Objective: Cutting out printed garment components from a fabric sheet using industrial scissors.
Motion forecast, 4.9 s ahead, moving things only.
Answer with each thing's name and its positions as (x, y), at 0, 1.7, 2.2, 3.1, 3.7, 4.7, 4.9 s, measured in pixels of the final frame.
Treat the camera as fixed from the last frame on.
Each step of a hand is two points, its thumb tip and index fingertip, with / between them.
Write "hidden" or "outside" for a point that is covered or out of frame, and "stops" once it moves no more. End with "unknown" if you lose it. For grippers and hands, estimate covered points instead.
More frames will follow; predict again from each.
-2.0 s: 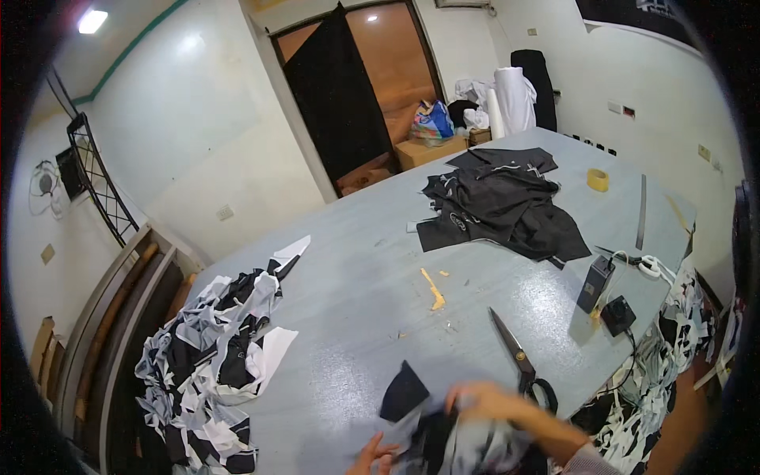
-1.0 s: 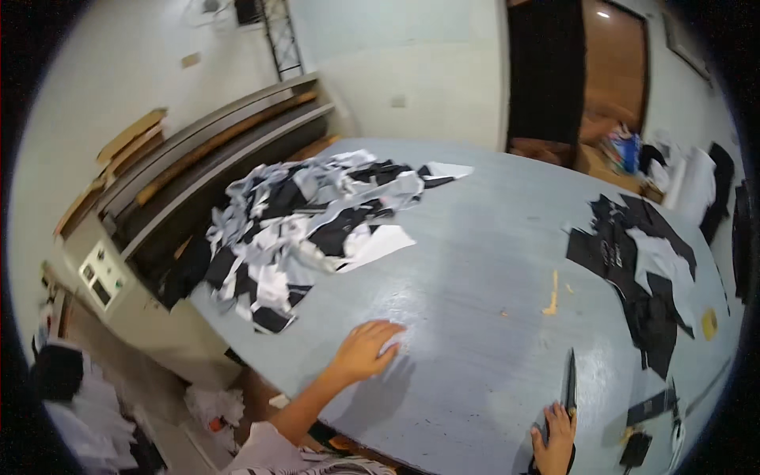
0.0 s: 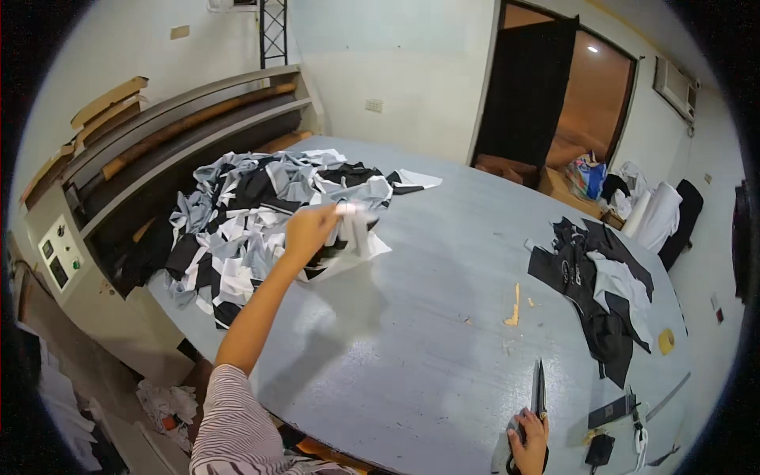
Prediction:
black printed shirt panel with white margins: (342, 235) (444, 423) (507, 392) (456, 271) (521, 309) (508, 327) (528, 300)
left hand: (333, 218)/(329, 212) (350, 317)/(359, 278) (432, 349)/(429, 346) (359, 312)/(355, 274) (433, 278)/(435, 270) (440, 305)/(442, 304) (362, 234)/(363, 233)
right hand: (512, 432)/(520, 417) (587, 402)/(578, 392) (607, 225)/(598, 224) (432, 324)/(435, 322) (633, 366)/(624, 372) (597, 390)/(599, 387) (609, 446)/(612, 448)

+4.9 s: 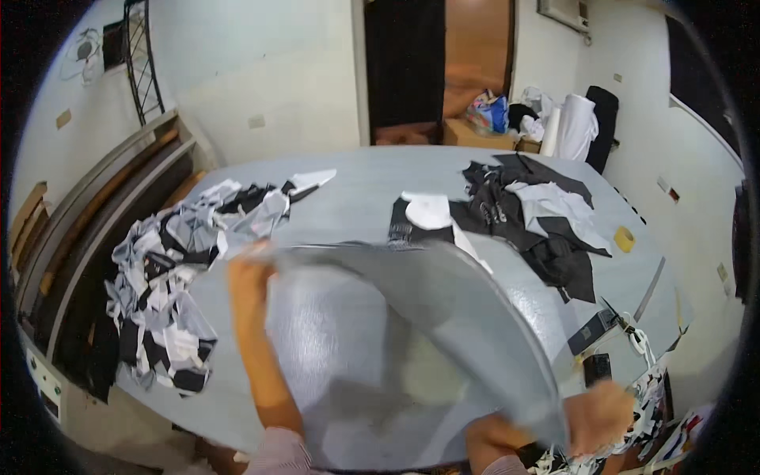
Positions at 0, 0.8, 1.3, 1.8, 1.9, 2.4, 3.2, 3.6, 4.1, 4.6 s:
black printed shirt panel with white margins: (439, 271) (377, 355) (392, 308) (378, 255) (380, 263) (369, 277) (381, 296) (377, 342) (314, 354) (348, 353)
left hand: (264, 264)/(266, 262) (266, 295)/(265, 302) (196, 261)/(199, 250) (243, 282)/(247, 279) (255, 287)/(261, 287) (241, 364)/(242, 354) (307, 365)/(293, 337) (358, 415)/(369, 401) (171, 312)/(166, 314) (293, 285)/(294, 272)
right hand: (603, 374)/(607, 374) (491, 339)/(482, 332) (553, 261)/(557, 255) (504, 306)/(496, 301) (515, 308)/(509, 302) (542, 313)/(538, 309) (456, 263)/(461, 260) (447, 259)/(453, 261) (454, 346)/(461, 335) (452, 277)/(461, 253)

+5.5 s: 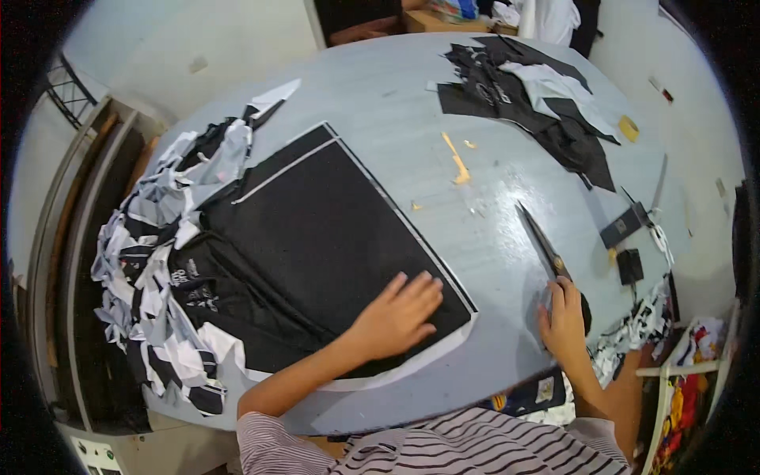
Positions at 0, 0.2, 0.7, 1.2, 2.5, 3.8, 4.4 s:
black printed shirt panel with white margins: (311, 255) (319, 260) (319, 269) stops
large black-handled tailor scissors: (557, 264) (557, 264) (560, 368) (520, 389) (519, 379) (513, 370) (506, 365)
left hand: (429, 329)/(439, 297) (458, 386)/(476, 363) (470, 331)/(456, 286) (474, 335)/(457, 286) (477, 337)/(451, 284) unknown
right hand: (546, 310)/(553, 284) (557, 321)/(565, 298) (557, 402)/(563, 399) (534, 437)/(529, 432) (528, 416)/(538, 418) (519, 404)/(532, 401) (513, 400)/(531, 397)

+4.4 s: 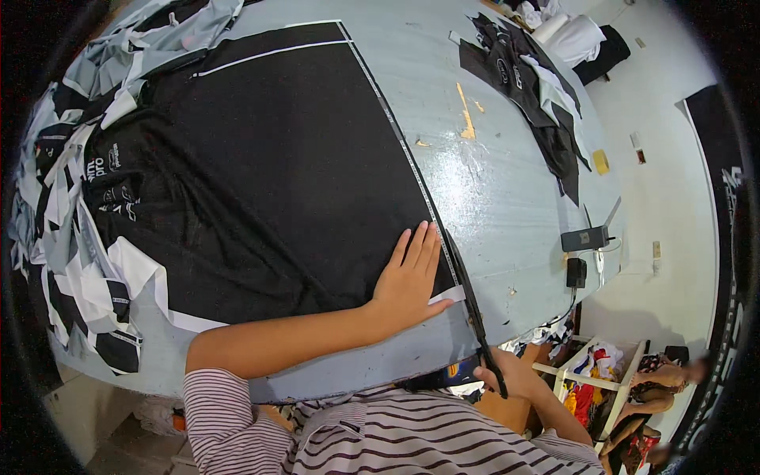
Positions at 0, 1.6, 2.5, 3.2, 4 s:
large black-handled tailor scissors: (480, 332) (481, 323) (476, 311) (480, 296) (557, 277)
right hand: (472, 367)/(483, 367) (474, 357)/(483, 352) (467, 340)/(485, 340) (478, 323)/(482, 342) (543, 313)/(535, 320)

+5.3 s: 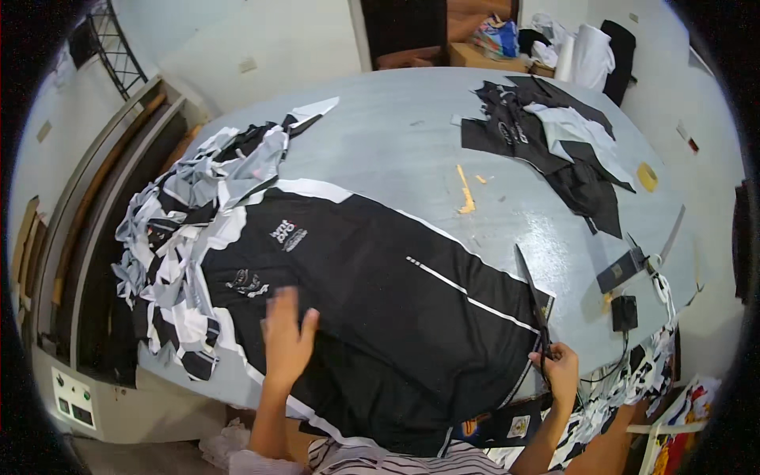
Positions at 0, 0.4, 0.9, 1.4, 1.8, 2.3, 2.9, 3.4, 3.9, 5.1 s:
black printed shirt panel with white margins: (374, 315) (308, 304) (319, 330) (333, 313) (365, 286) (346, 292) (343, 282) (343, 282) (345, 288) (345, 288)
large black-handled tailor scissors: (541, 324) (556, 323) (539, 323) (538, 321) (543, 318) (536, 321) (527, 315) (529, 403) (499, 450) (499, 429)
left hand: (318, 317)/(301, 294) (215, 268)/(207, 269) (403, 458)/(430, 440) (354, 202)/(322, 193) (410, 164)/(395, 151) (283, 229)/(260, 225) (340, 185)/(327, 171) (454, 377)/(463, 327) (457, 388)/(468, 334) unknown
right hand: (533, 357)/(543, 359) (546, 352)/(550, 358) (534, 361)/(543, 364) (533, 365)/(539, 361) (526, 365)/(539, 365) (526, 367)/(540, 363) (520, 358)/(533, 351) (521, 442)/(524, 439) outside outside/(502, 474)

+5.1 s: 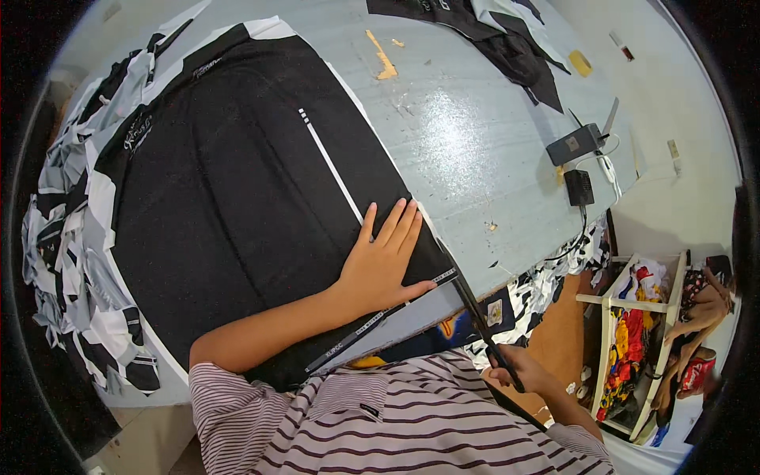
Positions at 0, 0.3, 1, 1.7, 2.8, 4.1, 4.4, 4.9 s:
large black-handled tailor scissors: (479, 321) (482, 320) (482, 316) (490, 307) (489, 305) (490, 295) (485, 295) (483, 285)
right hand: (487, 376)/(496, 369) (489, 372)/(499, 370) (475, 374)/(492, 352) (488, 360)/(503, 355) (484, 351)/(496, 346) (481, 341)/(493, 331) (473, 339)/(491, 330) (479, 330)/(491, 338)

